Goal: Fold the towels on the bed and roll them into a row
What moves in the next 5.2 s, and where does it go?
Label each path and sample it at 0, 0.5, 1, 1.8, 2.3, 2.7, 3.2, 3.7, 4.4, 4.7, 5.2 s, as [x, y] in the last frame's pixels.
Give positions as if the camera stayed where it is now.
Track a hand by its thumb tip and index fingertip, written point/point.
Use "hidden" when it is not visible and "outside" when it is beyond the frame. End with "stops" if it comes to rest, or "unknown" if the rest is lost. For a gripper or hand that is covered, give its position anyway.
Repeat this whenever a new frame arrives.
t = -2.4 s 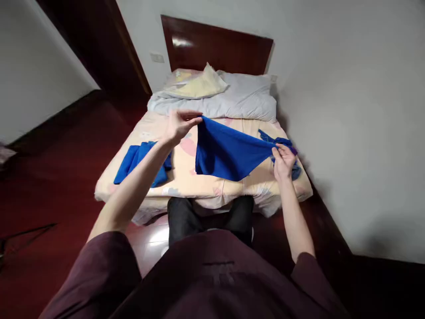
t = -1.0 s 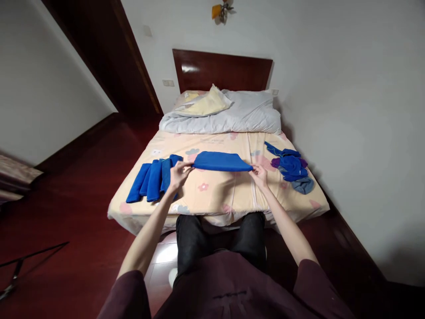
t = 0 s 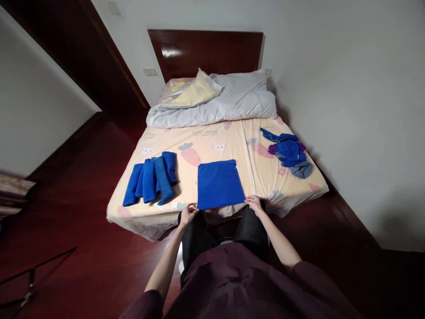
left hand: [201, 209]/[196, 205] [200, 186]/[196, 185] [198, 167]/[199, 167] [199, 164]/[200, 164] [199, 158]/[198, 156] [209, 164]/[205, 159] [209, 190]/[208, 181] [201, 214]/[199, 202] [199, 202]/[198, 196] [199, 204]/[200, 197] [200, 211]/[200, 207]
right hand: [244, 201]/[246, 200] [239, 185]/[240, 184] [231, 164]/[233, 164] [234, 160]/[234, 161] [230, 157]/[230, 156] [225, 162]/[228, 157] [225, 184]/[225, 176] [237, 197]/[239, 189] [243, 199]/[240, 192] [242, 198]/[239, 191] [244, 203]/[239, 197]

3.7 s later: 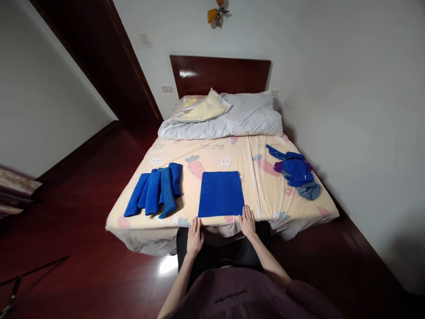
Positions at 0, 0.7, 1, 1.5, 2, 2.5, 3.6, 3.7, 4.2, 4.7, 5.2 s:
left hand: [202, 231]/[201, 217] [201, 217]/[201, 210] [201, 219]/[202, 212] [201, 228]/[202, 223] [201, 221]/[204, 215] [202, 214]/[202, 214] [200, 212]/[200, 214] [200, 212]/[200, 214] [200, 212]/[199, 213] [205, 211]/[208, 209] [205, 218]/[210, 207]
right hand: [240, 215]/[243, 206] [246, 217]/[244, 209] [246, 216]/[243, 209] [248, 222]/[243, 215] [246, 219]/[238, 211] [245, 214]/[240, 209] [244, 207]/[245, 211] [244, 208]/[245, 211] [244, 207]/[244, 209] [239, 209]/[236, 206] [239, 215]/[233, 207]

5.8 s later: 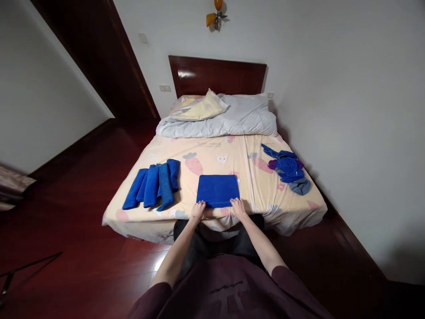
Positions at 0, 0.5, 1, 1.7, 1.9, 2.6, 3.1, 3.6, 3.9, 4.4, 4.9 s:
blue towel: [218, 191] [219, 194] [219, 195] [220, 198] stops
left hand: [203, 209]/[206, 204] [200, 209]/[204, 205] [202, 204]/[201, 203] [200, 203]/[199, 204] [200, 203]/[199, 205] [201, 205]/[200, 205] [199, 206]/[202, 200] [202, 215]/[208, 203] [201, 212]/[208, 202] [198, 214]/[207, 205] [197, 216]/[204, 206]
right hand: [234, 204]/[227, 201] [236, 207]/[232, 203] [236, 203]/[236, 202] [238, 201]/[243, 206] [238, 202]/[242, 206] [237, 202]/[240, 207] [242, 204]/[240, 198] [235, 211]/[233, 203] [239, 209]/[233, 201] [241, 211]/[234, 204] [240, 210]/[235, 204]

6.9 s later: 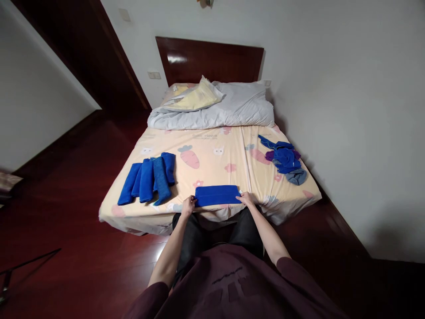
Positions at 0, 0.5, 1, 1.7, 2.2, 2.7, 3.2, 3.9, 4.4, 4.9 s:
left hand: [195, 200]/[196, 198] [195, 202]/[198, 194] [202, 206]/[202, 197] [194, 205]/[198, 200] [197, 202]/[196, 202] stops
right hand: [234, 197]/[240, 201] [238, 197]/[236, 191] [234, 204]/[232, 196] [240, 202]/[235, 197] [236, 198]/[238, 198] stops

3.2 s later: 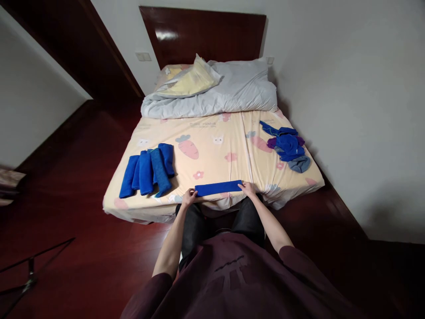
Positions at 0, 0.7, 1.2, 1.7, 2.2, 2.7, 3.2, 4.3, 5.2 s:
blue towel: [218, 188] [218, 188] [219, 188] [219, 187] [219, 188] [219, 184] [225, 173] [192, 163] [181, 160]
left hand: [197, 192]/[196, 191] [197, 193]/[196, 192] [197, 191]/[196, 191] [197, 191]/[193, 192] [204, 191]/[204, 194] [200, 182]/[196, 183] [217, 170]/[213, 164] [199, 176]/[193, 173] [185, 174]/[176, 167]
right hand: [238, 184]/[241, 189] [239, 185]/[241, 189] [238, 185]/[241, 187] [240, 186]/[242, 187] [239, 186]/[242, 187] [240, 187]/[243, 180] [217, 178]/[213, 167] [176, 165]/[181, 158] [163, 163]/[169, 157]

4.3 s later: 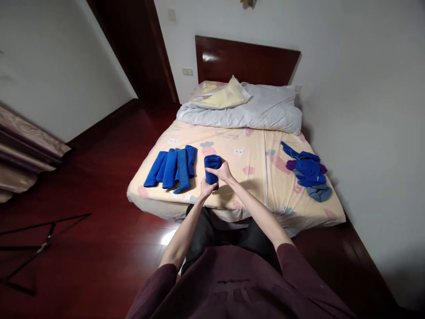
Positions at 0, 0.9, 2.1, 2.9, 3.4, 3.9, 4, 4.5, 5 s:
blue towel: [212, 168] [202, 164] stops
blue towel: [308, 171] [308, 171] [308, 171] [308, 171] [309, 171] [310, 172] [302, 177] [260, 200] [255, 203]
left hand: [218, 182]/[213, 178] [205, 178]/[199, 170] [208, 185]/[210, 176] [223, 231]/[226, 231] [229, 232]/[229, 233] [231, 232]/[230, 233] [232, 231]/[231, 232] [245, 221]/[244, 222] [238, 225]/[236, 226]
right hand: [205, 168]/[210, 162] [191, 164]/[196, 159] [207, 196]/[217, 181] [293, 203]/[293, 201] unknown

